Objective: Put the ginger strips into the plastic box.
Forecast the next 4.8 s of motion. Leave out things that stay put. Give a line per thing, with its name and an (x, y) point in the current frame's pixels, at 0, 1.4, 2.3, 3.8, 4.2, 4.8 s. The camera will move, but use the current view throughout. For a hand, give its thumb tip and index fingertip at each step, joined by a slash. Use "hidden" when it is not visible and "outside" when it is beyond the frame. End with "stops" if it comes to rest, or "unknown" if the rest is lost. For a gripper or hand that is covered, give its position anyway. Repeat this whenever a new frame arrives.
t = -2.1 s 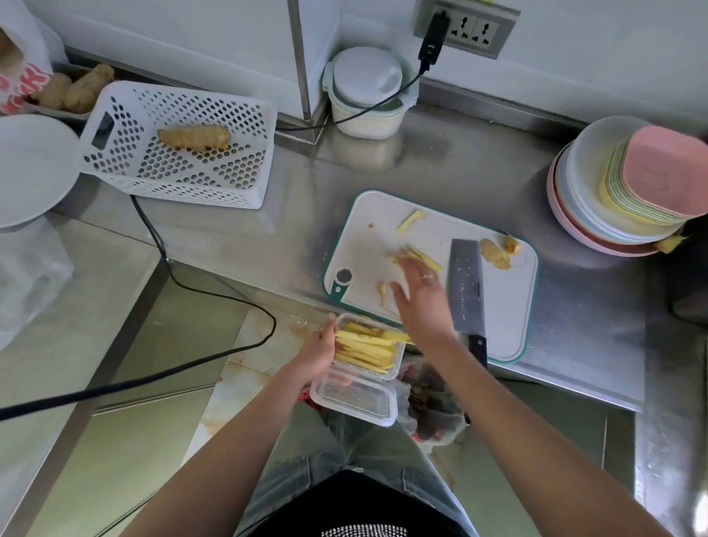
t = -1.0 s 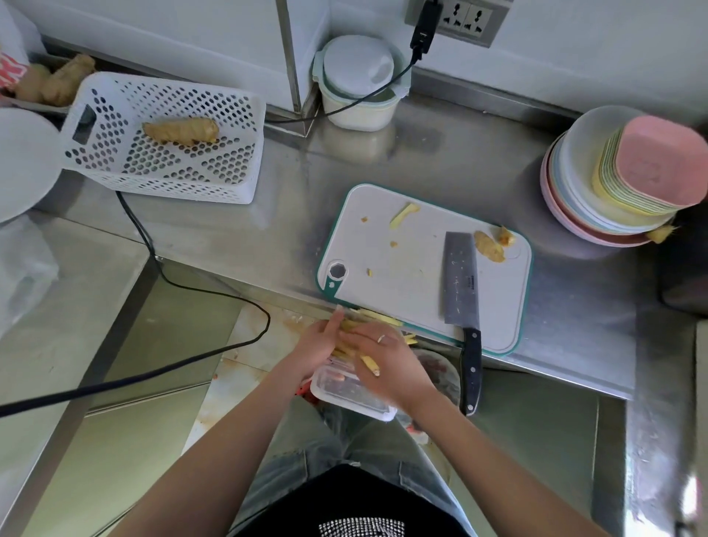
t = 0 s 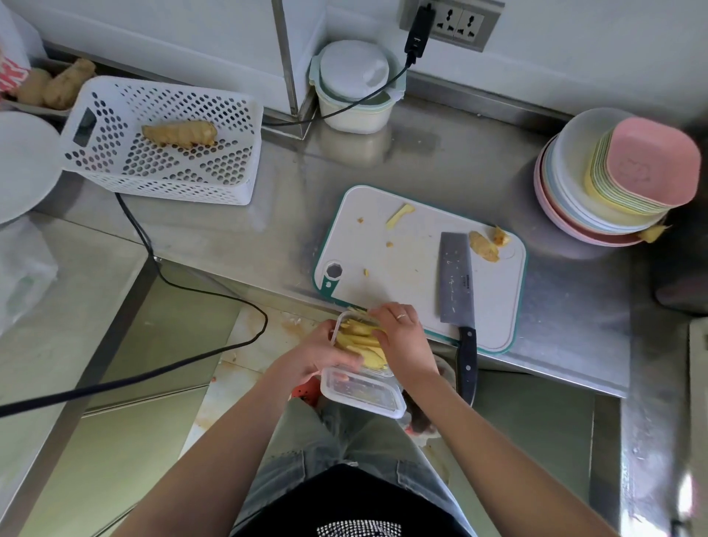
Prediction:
clear plastic box with hinged lid: (364, 347) (355, 353) (354, 344) (347, 342) (348, 346) (354, 344)
bunch of yellow ginger strips: (361, 340) (353, 348) (353, 340) stops
single yellow ginger strip: (399, 215) (399, 215) (399, 215) (359, 289) hidden hidden
left hand: (363, 371)/(358, 337) (341, 371)/(342, 326) (349, 362)/(339, 323) (322, 360)/(333, 328) (321, 361)/(333, 325) (331, 366)/(342, 324)
right hand: (380, 335)/(371, 313) (352, 329)/(360, 326) (388, 287)/(373, 274) (370, 292)/(360, 284) (375, 341)/(348, 335) (397, 355)/(359, 336)

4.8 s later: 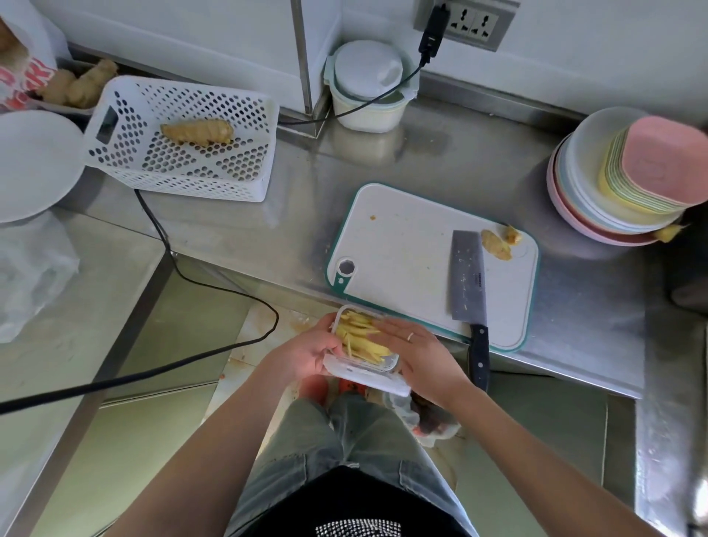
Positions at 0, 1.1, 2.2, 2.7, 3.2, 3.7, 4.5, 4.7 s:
clear plastic box with hinged lid: (365, 340) (423, 233) (414, 182) (423, 170) (429, 171) (438, 163) (430, 192) (418, 199)
bunch of yellow ginger strips: (361, 337) (421, 233) (402, 193) (415, 176) (424, 178) (433, 164) (427, 189) (415, 200)
left hand: (343, 361)/(354, 320) (377, 205)/(412, 230) (419, 158)/(412, 171) (442, 143)/(426, 145) (445, 162)/(429, 144) (452, 168)/(438, 140) (436, 213)/(466, 134) (443, 166)/(423, 155)
right hand: (408, 351)/(371, 332) (436, 225)/(440, 220) (413, 178)/(447, 169) (440, 153)/(447, 166) (452, 147)/(450, 171) (450, 152)/(474, 124) (456, 169)/(428, 183) (439, 177)/(445, 199)

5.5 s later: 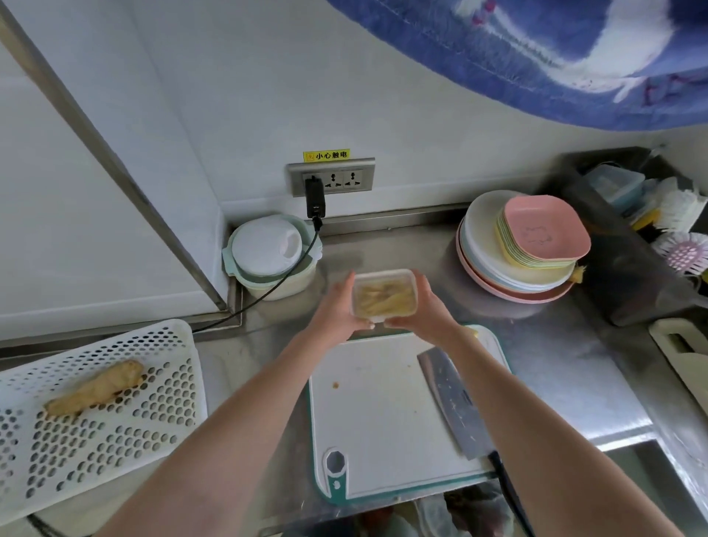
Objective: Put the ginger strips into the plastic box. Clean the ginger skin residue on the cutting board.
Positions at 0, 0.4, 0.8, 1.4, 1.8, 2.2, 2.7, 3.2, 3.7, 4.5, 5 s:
clear plastic box with hinged lid: (384, 296) (381, 282) stops
bunch of yellow ginger strips: (384, 298) (382, 284) stops
kitchen knife with black handle: (460, 415) (460, 415) (460, 415) (461, 410) (455, 406) (519, 361) (445, 393) (428, 366) (385, 327) (466, 378) (502, 406)
white cutting board with green rim: (406, 410) (406, 410) (406, 410) (406, 410) (416, 404) (419, 402) (417, 402) (422, 379) (421, 378) (471, 382) (472, 385)
brown ginger skin scraps: (472, 333) (472, 333) (472, 333) (472, 333) (472, 333) (472, 333) (422, 401) (419, 381) (410, 386) (472, 403) (502, 437)
left hand: (376, 326)/(352, 272) (366, 301)/(372, 264) (371, 306)/(372, 267) (326, 412)/(311, 396) (307, 432)/(298, 436) (317, 438)/(309, 449) (388, 499)/(337, 428) (390, 461)/(328, 403) (360, 441)/(328, 417) (403, 450)/(370, 401) (409, 454)/(378, 403)
right hand: (384, 324)/(406, 276) (387, 296)/(400, 261) (389, 297)/(398, 267) (476, 441)/(502, 440) (472, 445)/(494, 444) (539, 387)/(538, 392) (507, 437)/(476, 410) (491, 407)/(463, 384) (423, 331)/(388, 329) (533, 378)/(496, 372) (594, 425)/(546, 406)

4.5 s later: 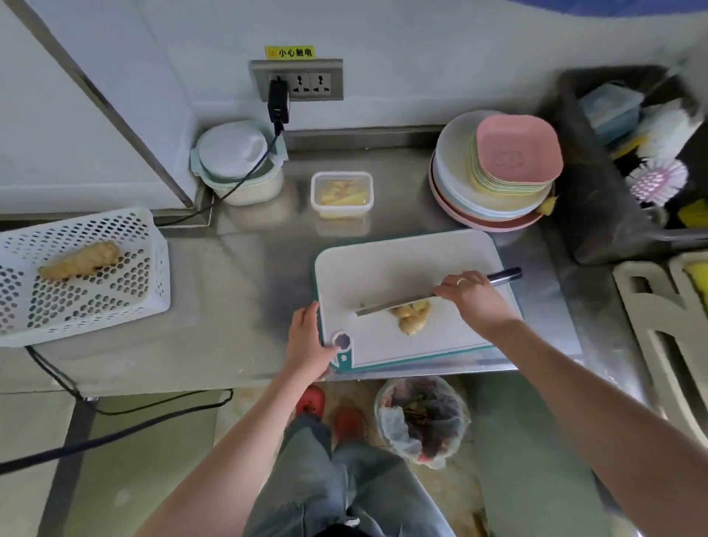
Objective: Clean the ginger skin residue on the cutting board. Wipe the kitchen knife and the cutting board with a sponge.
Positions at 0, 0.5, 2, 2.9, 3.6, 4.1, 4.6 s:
kitchen knife with black handle: (418, 299) (449, 328) (484, 392) (480, 356) (468, 289) (423, 291) (408, 282)
white cutting board with green rim: (415, 299) (415, 301) (419, 303) (420, 303) (417, 302) (360, 295) (350, 292)
brown ginger skin scraps: (412, 317) (434, 349) hidden hidden hidden hidden hidden
left hand: (337, 346)/(315, 302) (341, 349)/(321, 304) (335, 351)/(321, 305) (333, 339)/(321, 303) (367, 354)/(352, 301) (299, 310)/(273, 283) (293, 295)/(280, 266)
right hand: (475, 300)/(440, 292) (522, 348)/(480, 327) (544, 386)/(506, 371) (533, 351)/(501, 340) (504, 301)/(516, 285) (445, 318)/(464, 287) (432, 298)/(451, 295)

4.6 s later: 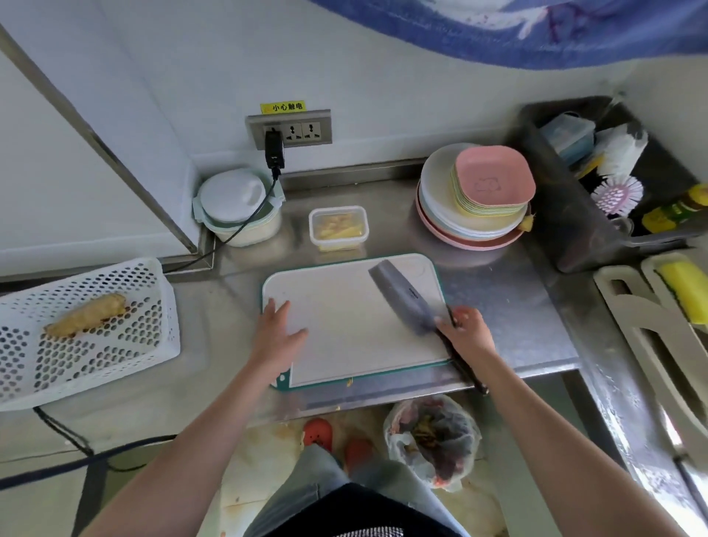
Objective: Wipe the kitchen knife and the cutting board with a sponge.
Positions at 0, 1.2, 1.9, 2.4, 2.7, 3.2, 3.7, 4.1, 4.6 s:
kitchen knife with black handle: (410, 304) (425, 307) (387, 307) (367, 311) (355, 310) (326, 307) (297, 304) (274, 301) (253, 320)
yellow and green sponge: (688, 290) (482, 334) (388, 303) (375, 290) (400, 244) (388, 257) (374, 368) (359, 306) (384, 323)
left hand: (302, 327)/(286, 300) (452, 346)/(457, 360) (385, 376)/(364, 364) (365, 356)/(342, 354) (343, 334)/(348, 363) unknown
right hand: (435, 318)/(451, 313) (504, 342)/(497, 359) (414, 324)/(387, 300) (389, 313)/(368, 301) (420, 267)/(404, 241) (391, 275)/(369, 273) (402, 368)/(370, 364) (386, 321)/(361, 307) (392, 346)/(381, 332)

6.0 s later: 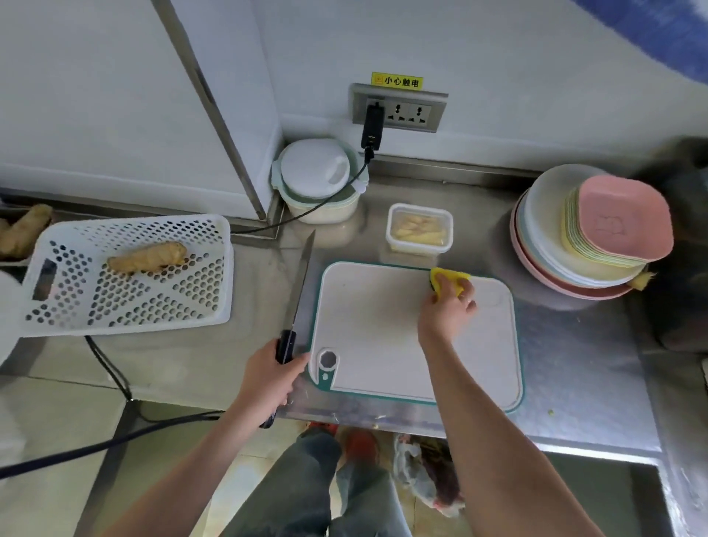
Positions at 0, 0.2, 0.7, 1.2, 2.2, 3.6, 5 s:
kitchen knife with black handle: (295, 299) (276, 297) (283, 289) (315, 294) (319, 292) (332, 299) (390, 320)
yellow and green sponge: (449, 281) (304, 293) (348, 332) (492, 362) (399, 419) (374, 320) (596, 375)
left hand: (307, 353)/(296, 361) (293, 349)/(283, 360) (295, 340)/(285, 350) (321, 345)/(310, 354) (326, 337)/(315, 349) (335, 351)/(327, 362) (369, 360)/(353, 350)
right hand: (441, 299)/(441, 274) (319, 320)/(300, 307) (364, 361)/(343, 345) (483, 385)/(476, 359) (393, 440)/(382, 420) (379, 334)/(358, 315) (399, 352)/(389, 370)

